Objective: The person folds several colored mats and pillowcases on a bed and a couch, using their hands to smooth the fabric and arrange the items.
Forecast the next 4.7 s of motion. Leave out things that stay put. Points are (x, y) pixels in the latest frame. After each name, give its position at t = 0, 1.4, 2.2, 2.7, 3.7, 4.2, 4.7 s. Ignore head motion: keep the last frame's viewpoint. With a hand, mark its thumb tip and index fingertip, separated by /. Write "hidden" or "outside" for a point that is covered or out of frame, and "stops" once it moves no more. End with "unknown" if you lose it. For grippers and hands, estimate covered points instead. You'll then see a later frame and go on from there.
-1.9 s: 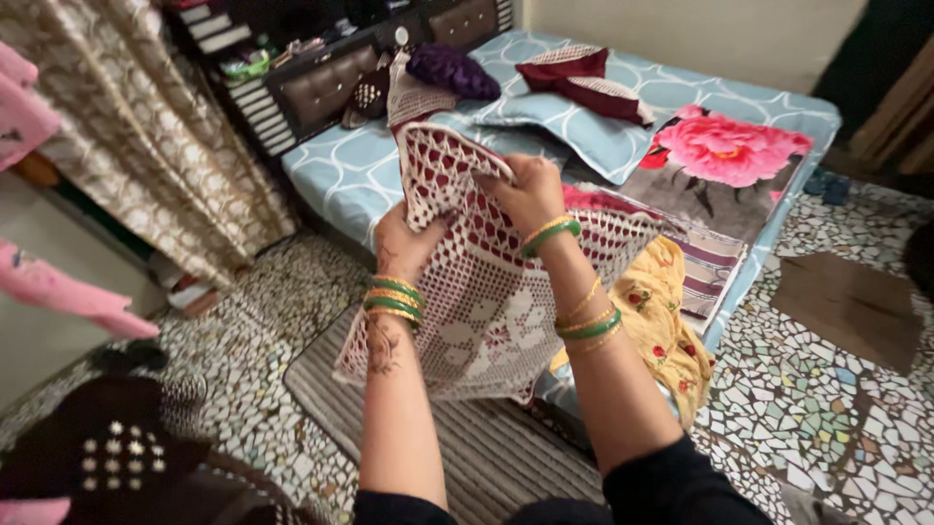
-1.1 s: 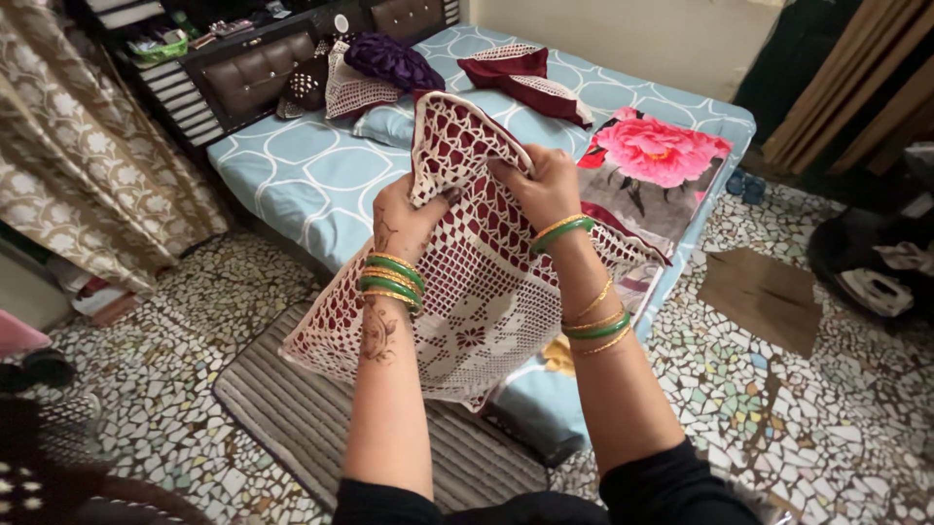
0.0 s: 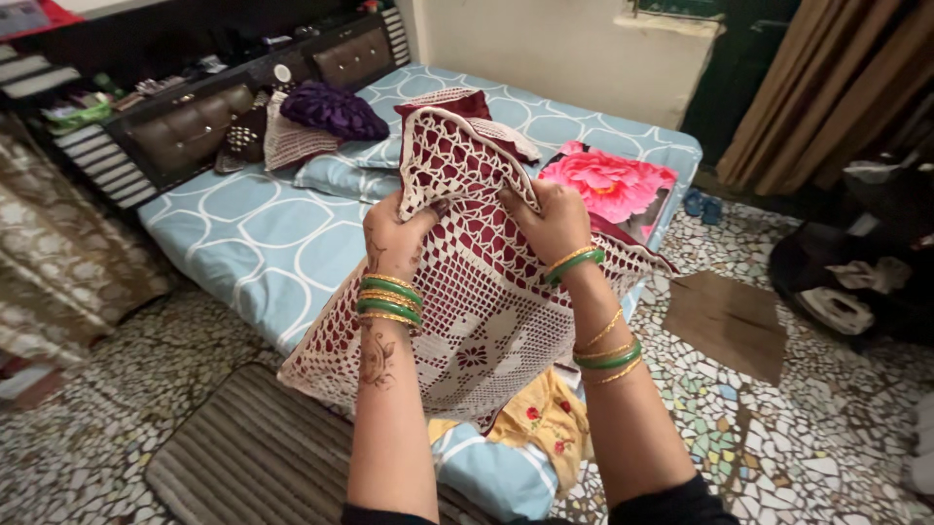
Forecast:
maroon cushion with white crochet cover: (474, 289) (602, 213) (660, 177) (701, 125) (640, 74) (638, 24) (602, 18)
left hand: (438, 206)/(432, 194) (535, 180)/(512, 151) (623, 131)/(607, 120) (656, 84)/(644, 76) (596, 30)/(581, 25) outside outside/(499, 7)
right hand: (502, 194)/(512, 199) (585, 140)/(590, 142) (669, 98)/(669, 105) (706, 58)/(706, 64) (660, 33)/(671, 16) (632, 34)/(595, 66) outside/(585, 22)

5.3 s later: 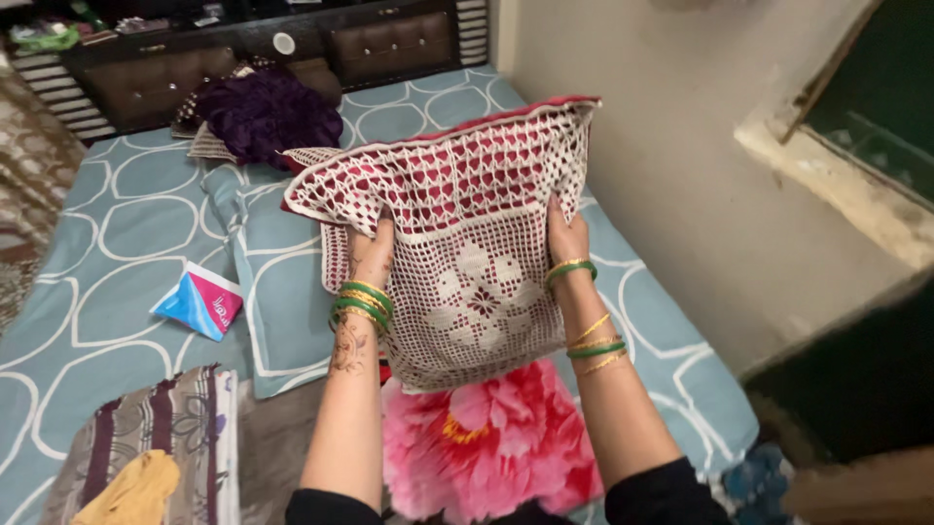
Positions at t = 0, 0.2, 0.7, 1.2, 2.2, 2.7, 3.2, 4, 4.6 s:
maroon cushion with white crochet cover: (467, 251) (473, 255) (473, 242) (452, 248) (425, 224) (437, 229) stops
left hand: (386, 214)/(369, 197) (400, 223)/(384, 215) (418, 222)/(406, 221) (403, 253)/(399, 253) (410, 244)/(389, 246) (435, 187)/(404, 193) (425, 204)/(384, 190) (331, 261)/(307, 256) (146, 385)/(103, 385)
right hand: (555, 197)/(550, 203) (551, 198)/(549, 200) (533, 204)/(535, 206) (497, 198)/(500, 197) (403, 242)/(414, 222) (429, 190)/(429, 169) (423, 186)/(410, 186) (339, 242)/(321, 243) (141, 361)/(123, 345)

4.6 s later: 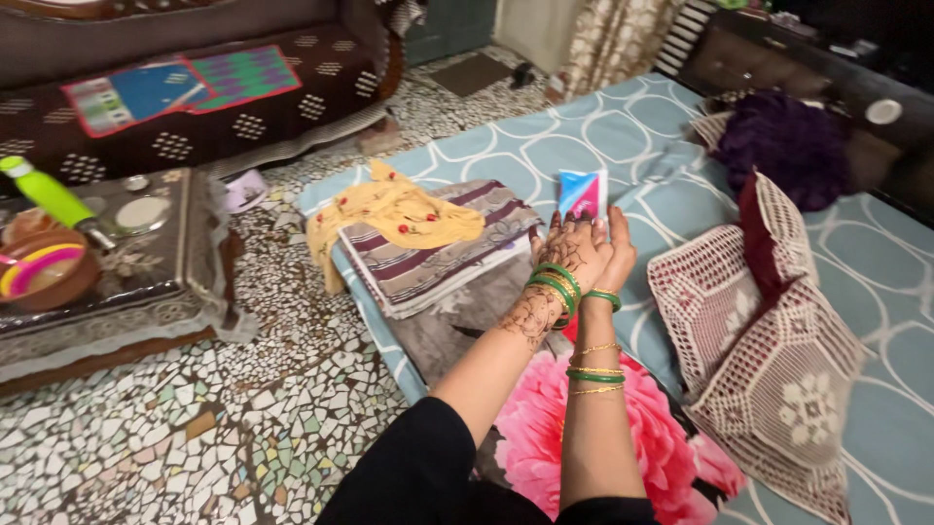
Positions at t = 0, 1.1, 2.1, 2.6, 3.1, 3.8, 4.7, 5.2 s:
left hand: (602, 233)/(584, 214) (378, 184)/(348, 167) (299, 116)/(283, 118) (225, 81)/(207, 72) (176, 31)/(141, 9) outside outside outside
right hand: (605, 223)/(607, 209) (392, 185)/(399, 169) (317, 126)/(320, 110) (251, 92)/(253, 71) (182, 35)/(186, 13) outside outside outside

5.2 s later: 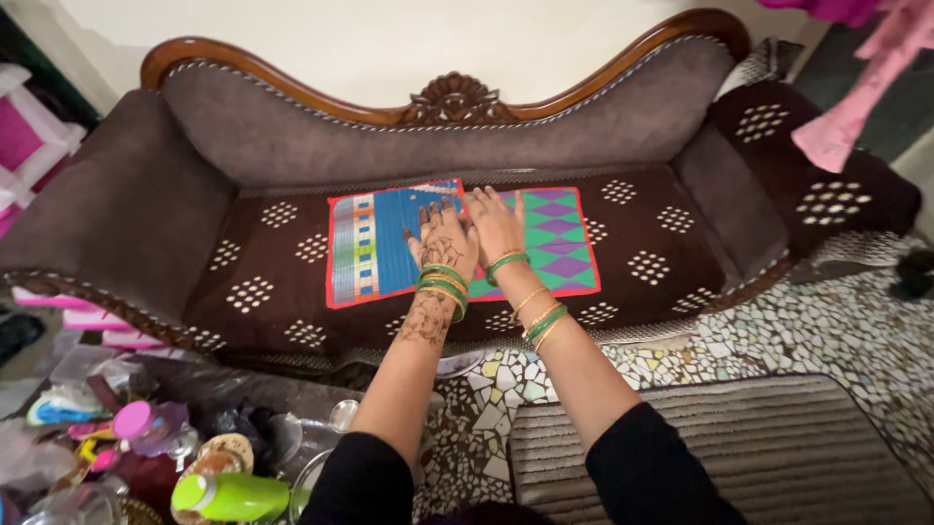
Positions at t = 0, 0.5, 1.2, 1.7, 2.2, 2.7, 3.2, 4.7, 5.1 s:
blue woven mat with red border: (394, 242) (394, 242) (394, 242) (394, 242) (400, 237) (393, 247) (400, 235) (421, 247) (417, 245)
left hand: (475, 230)/(444, 198) (443, 200)/(422, 171) (429, 211)/(427, 199) (416, 234)/(403, 218) (413, 267)/(405, 253) (416, 256)/(409, 246) (388, 247)/(379, 239) (349, 232)/(340, 235) (378, 214)/(373, 213)
right hand: (471, 223)/(467, 196) (442, 197)/(441, 168) (441, 217)/(436, 199) (422, 241)/(420, 218) (417, 253)/(428, 243) (451, 240)/(474, 225) (439, 210)/(441, 197) (421, 261)/(416, 268) (430, 223)/(425, 225)

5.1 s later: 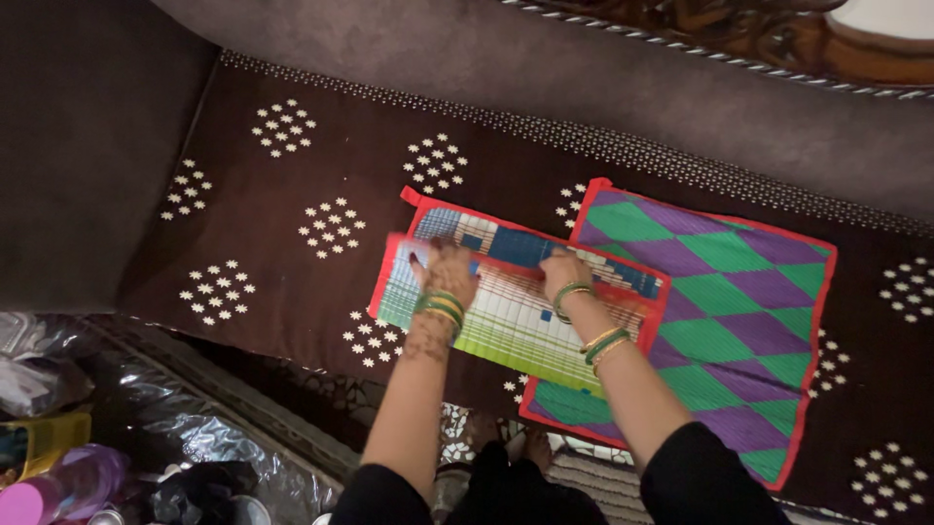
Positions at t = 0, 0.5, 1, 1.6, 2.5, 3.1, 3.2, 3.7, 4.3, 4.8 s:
blue woven mat with red border: (518, 299) (521, 301) (549, 230) (816, 205) outside outside outside outside outside hidden
left hand: (470, 269)/(462, 253) (470, 308)/(466, 278) (517, 235)/(536, 183) (836, 152)/(868, 118) outside outside outside outside outside outside
right hand: (555, 281)/(543, 274) (547, 276)/(553, 266) (588, 237)/(576, 233) outside outside outside outside outside outside outside

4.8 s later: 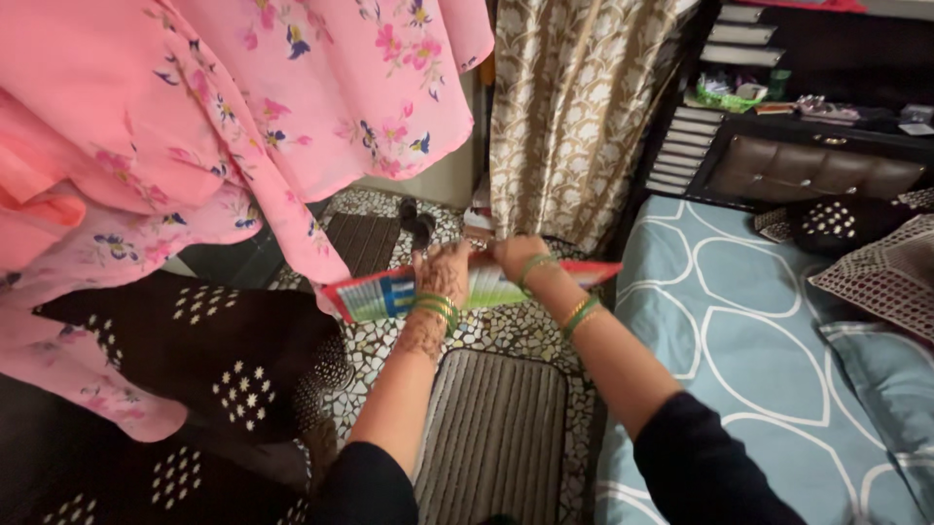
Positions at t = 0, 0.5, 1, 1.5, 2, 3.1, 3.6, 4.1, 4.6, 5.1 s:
blue woven mat with red border: (474, 284) (524, 257) (467, 235) (530, 355) (494, 252) (491, 295) (508, 349) (512, 353) (487, 300) (503, 330)
left hand: (460, 276)/(463, 255) (432, 239)/(427, 202) (427, 252)/(420, 233) (442, 268)/(468, 211) (443, 239)/(431, 202) (441, 249)/(426, 195) (446, 252)/(438, 210) (439, 275)/(441, 228) (436, 288)/(439, 269) (470, 293)/(473, 239)
right hand: (508, 262)/(503, 257) (490, 287)/(485, 286) (500, 260)/(501, 260) (484, 264)/(472, 262) (522, 188)/(528, 188) (533, 236)/(538, 238) (518, 287)/(509, 288) (515, 305)/(512, 305) (503, 263)/(497, 260) (510, 277)/(519, 270)

